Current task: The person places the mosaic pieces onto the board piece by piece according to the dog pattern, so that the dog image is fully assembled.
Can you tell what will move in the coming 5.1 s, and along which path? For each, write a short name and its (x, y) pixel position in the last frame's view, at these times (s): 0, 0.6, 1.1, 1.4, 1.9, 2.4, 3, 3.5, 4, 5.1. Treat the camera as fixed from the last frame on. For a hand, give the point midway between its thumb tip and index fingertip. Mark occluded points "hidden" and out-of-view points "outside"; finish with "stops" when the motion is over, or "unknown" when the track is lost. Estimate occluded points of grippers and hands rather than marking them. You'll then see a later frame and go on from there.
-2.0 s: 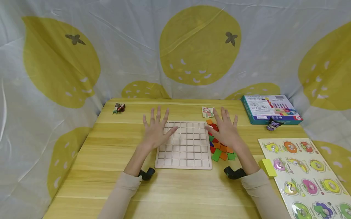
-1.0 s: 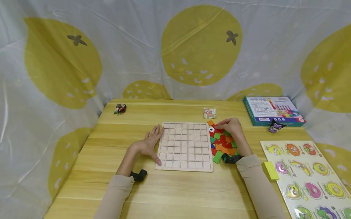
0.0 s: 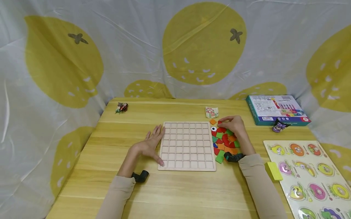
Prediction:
red quarter-circle tile: (220, 122) (197, 124) (187, 125) stops
orange square tile: (213, 122) (213, 122) (213, 122) (213, 122) (213, 122) (213, 122) (212, 121) (216, 122) (189, 126) (180, 125)
right hand: (216, 123) (193, 125) (183, 124) (182, 126) (200, 122) (223, 128) (210, 122) (213, 123) (187, 125) (197, 122)

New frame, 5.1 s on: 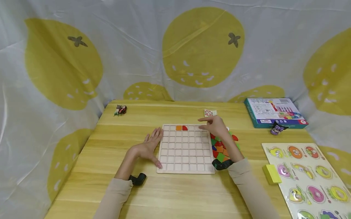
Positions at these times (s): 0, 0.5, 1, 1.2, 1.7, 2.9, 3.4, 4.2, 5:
red quarter-circle tile: hidden (222, 131) (221, 129) (222, 129) (220, 124) (172, 128) stops
round white eye tile: (212, 131) (212, 131) (212, 131) (212, 131) (212, 131) (212, 131) (213, 130) (213, 129) (198, 127)
right hand: (195, 124) (220, 132) (217, 129) (218, 129) (216, 126) (169, 128) (192, 124) (211, 129) (194, 128)

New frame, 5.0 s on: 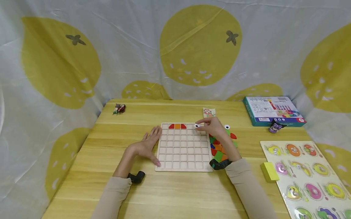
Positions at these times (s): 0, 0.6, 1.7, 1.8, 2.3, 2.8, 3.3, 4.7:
round white eye tile: (196, 126) (172, 132) stops
red quarter-circle tile: (215, 131) (215, 131) (215, 131) (215, 131) (215, 131) (214, 130) (194, 128) (164, 132)
right hand: (193, 126) (167, 133) (166, 132) (169, 130) (211, 129) (213, 130) (192, 129) (160, 132)

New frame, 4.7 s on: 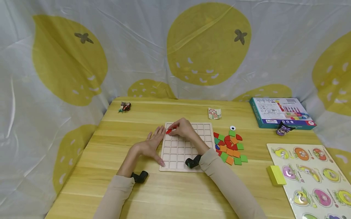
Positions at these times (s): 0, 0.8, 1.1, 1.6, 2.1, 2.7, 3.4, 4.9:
red triangle tile: hidden hidden hidden hidden hidden (228, 139) (229, 141) (181, 132)
right hand: (165, 132) (220, 130) (230, 127) (228, 127) (226, 127) (223, 141) (226, 141) (177, 132)

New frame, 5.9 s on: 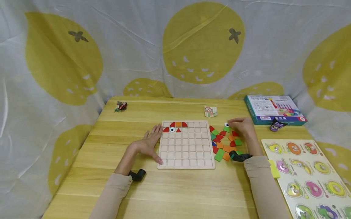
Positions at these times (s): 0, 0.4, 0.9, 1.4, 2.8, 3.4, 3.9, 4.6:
round white eye tile: (227, 124) (224, 123) (222, 122) (203, 126) (185, 130) stops
right hand: (226, 122) (223, 123) (219, 123) (199, 127) (181, 130) (214, 129) (216, 137) (215, 137)

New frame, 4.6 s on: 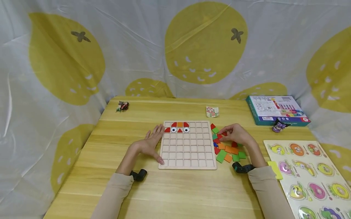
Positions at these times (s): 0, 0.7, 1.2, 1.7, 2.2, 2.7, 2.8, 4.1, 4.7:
red quarter-circle tile: (224, 133) (194, 130) stops
green square tile: (228, 130) (228, 130) (228, 130) (227, 131) (226, 132) (218, 128) (218, 128) (167, 135) (166, 136)
right hand: (216, 138) (190, 132) (189, 131) (212, 126) (217, 132) (215, 129) (217, 129) (164, 136) (181, 131)

